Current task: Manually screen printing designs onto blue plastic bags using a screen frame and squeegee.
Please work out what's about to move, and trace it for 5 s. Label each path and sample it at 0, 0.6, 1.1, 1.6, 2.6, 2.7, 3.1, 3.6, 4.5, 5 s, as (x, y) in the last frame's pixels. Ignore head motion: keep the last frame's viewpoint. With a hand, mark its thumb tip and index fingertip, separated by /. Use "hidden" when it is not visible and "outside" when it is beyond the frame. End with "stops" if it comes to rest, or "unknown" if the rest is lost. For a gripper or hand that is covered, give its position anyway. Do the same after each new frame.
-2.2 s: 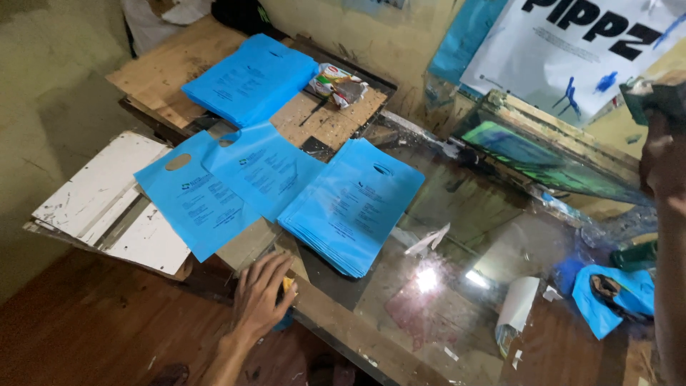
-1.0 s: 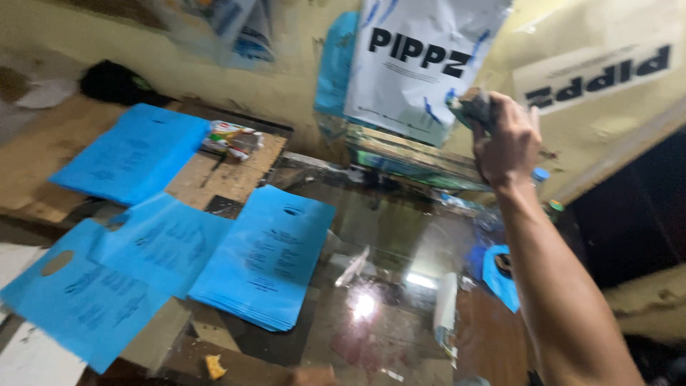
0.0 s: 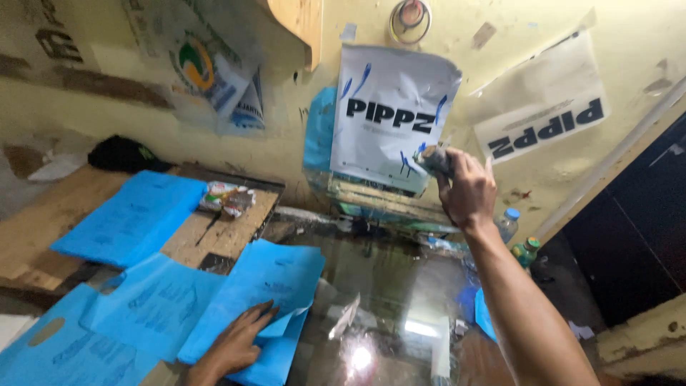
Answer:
wooden squeegee: (434, 161) (435, 153) (434, 157) (435, 156) (436, 164) (433, 186) (422, 248) (399, 289) (405, 294) (402, 289)
wooden screen frame with green mesh: (386, 204) (386, 204) (386, 204) (386, 204) (388, 206) (384, 217) (377, 280) stops
blue plastic bag: (259, 300) (364, 307) (412, 338) (412, 341) (419, 309) stops
left hand: (249, 339)/(278, 307) (381, 381)/(401, 353) (384, 361)/(390, 327) (371, 365)/(375, 329) (352, 288)/(355, 287) (344, 266)/(350, 264) (337, 332)/(332, 347) (329, 342)/(339, 356) (330, 336)/(335, 353) (331, 337)/(337, 350)
right hand: (438, 170)/(446, 152) (438, 166)/(446, 149) (435, 168)/(443, 148) (435, 169)/(444, 150) (439, 177)/(446, 160) (437, 195)/(441, 185) (431, 263)/(431, 242) (401, 291)/(401, 281) (411, 303)/(408, 287) (401, 293)/(402, 281)

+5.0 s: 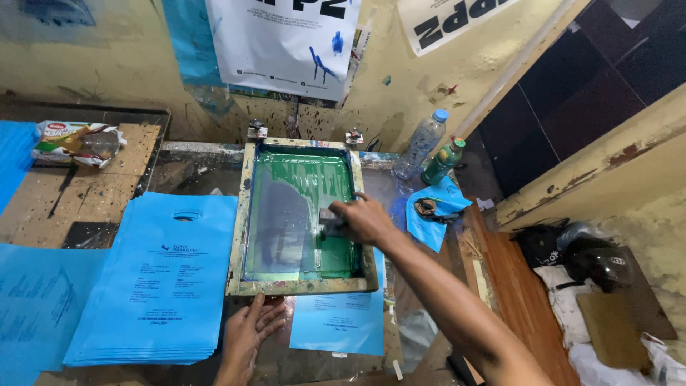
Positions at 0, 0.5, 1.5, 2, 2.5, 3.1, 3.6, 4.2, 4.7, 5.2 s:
wooden squeegee: (333, 222) (361, 66) (363, 62) (364, 57) (365, 54) (354, 60) stops
wooden screen frame with green mesh: (302, 217) (296, 137) (287, 147) stops
blue plastic bag: (338, 321) (338, 321) (43, 332) outside outside outside outside outside outside hidden
left hand: (262, 292)/(272, 301) (317, 241)/(316, 216) outside outside outside outside/(104, 383) unknown
right hand: (333, 226)/(332, 213) (365, 78)/(377, 49) (369, 74)/(375, 47) unknown

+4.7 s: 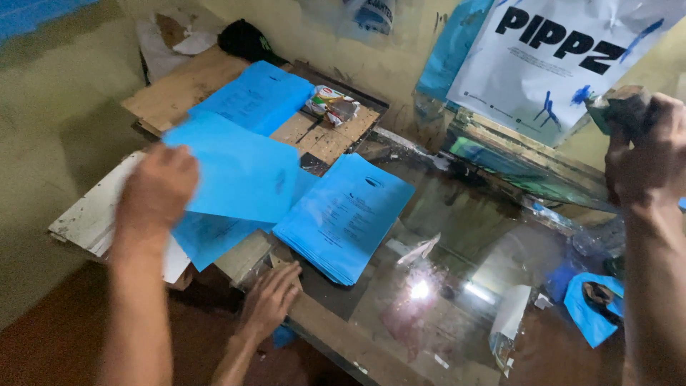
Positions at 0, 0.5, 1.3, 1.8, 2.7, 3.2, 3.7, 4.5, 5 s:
wooden squeegee: (622, 112) (619, 112) (615, 112) (618, 113) (616, 111) (605, 111) stops
blue plastic bag: (345, 217) (345, 217) (345, 217) (345, 217) (400, 203) (393, 209) (392, 200) (493, 296) (499, 303)
left hand: (168, 167)/(179, 177) (282, 317)/(281, 303) (342, 346)/(364, 321) unknown
right hand: (621, 127)/(649, 104) (622, 126)/(646, 105) (619, 127)/(640, 103) (615, 126)/(645, 102) (612, 126)/(641, 102) (599, 127)/(629, 103) (601, 135)/(621, 100) (597, 130)/(626, 103) (598, 130)/(627, 105)

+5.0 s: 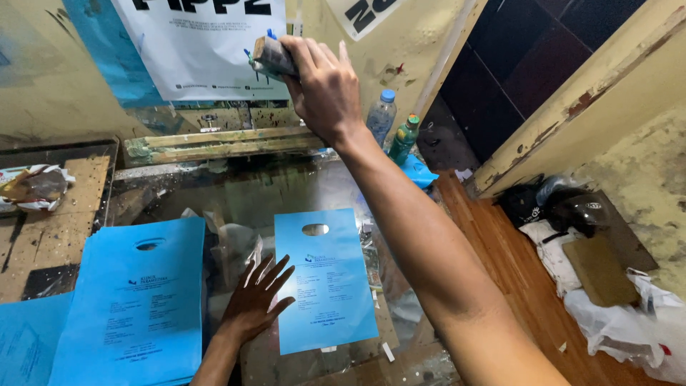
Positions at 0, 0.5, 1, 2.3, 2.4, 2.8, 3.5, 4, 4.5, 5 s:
wooden squeegee: (272, 58) (276, 56) (276, 57) (296, 158) (291, 155) (264, 159) (298, 208) (311, 222) (300, 218) (307, 251)
wooden screen frame with green mesh: (225, 145) (225, 145) (225, 145) hidden hidden hidden (271, 225) stops
blue plastic bag: (324, 281) (325, 279) (326, 280) (328, 315) stops
right hand: (286, 75)/(283, 42) (289, 76)/(285, 40) (289, 74)/(286, 40) (309, 168)/(300, 149) (303, 168)/(293, 149) (272, 165)/(258, 150) (310, 215)/(298, 196) (328, 228)/(315, 209) (304, 219)/(302, 207) (312, 239)/(301, 232)

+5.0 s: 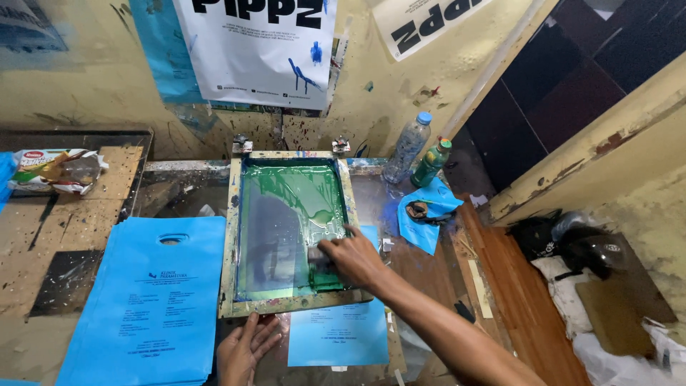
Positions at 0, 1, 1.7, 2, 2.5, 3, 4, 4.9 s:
wooden squeegee: (324, 265) (338, 74) (338, 66) (338, 64) (339, 60) (341, 67) (333, 79) (343, 139)
wooden screen frame with green mesh: (293, 233) (273, 144) stops
blue plastic bag: (338, 333) (341, 309) (80, 343) (55, 362) outside stops
blue plastic bag: (153, 300) (153, 300) (153, 300) (153, 300) (153, 300) (154, 308) (333, 291) (331, 291)
left hand: (253, 310)/(261, 325) (314, 268)/(318, 257) outside outside (130, 357)/(112, 324) (211, 324)/(215, 290) (300, 318)/(299, 276) (294, 303)/(291, 267)
right hand: (331, 253)/(320, 244) (345, 86)/(345, 54) unknown

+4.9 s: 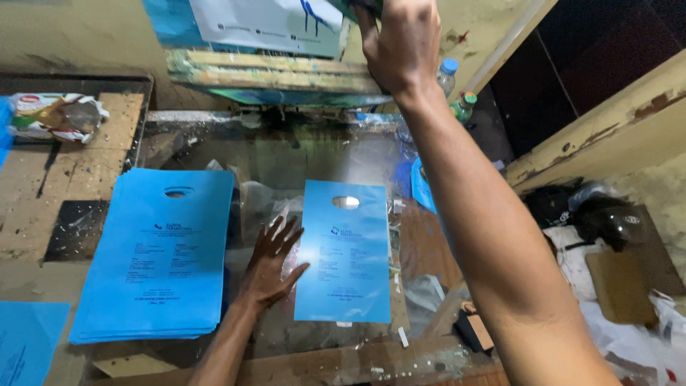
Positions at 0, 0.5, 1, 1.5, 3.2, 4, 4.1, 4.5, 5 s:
wooden squeegee: (362, 86) (366, 121) (328, 190) (333, 230) outside outside outside outside outside
wooden screen frame with green mesh: (279, 79) (296, 175) (296, 179) (295, 181) (330, 83) stops
blue plastic bag: (344, 251) (338, 284) (338, 284) (338, 284) outside outside stops
opened snack packet: (58, 117) (58, 117) (58, 117) (58, 117) (58, 117) (58, 117) (65, 112) (79, 108) (94, 115)
left hand: (306, 261)/(303, 225) (263, 248)/(274, 255) (264, 263)/(272, 269) (267, 264)/(275, 268) outside (40, 146)/(4, 105) (43, 140)/(9, 104) (83, 138)/(3, 93) (70, 144)/(55, 121)

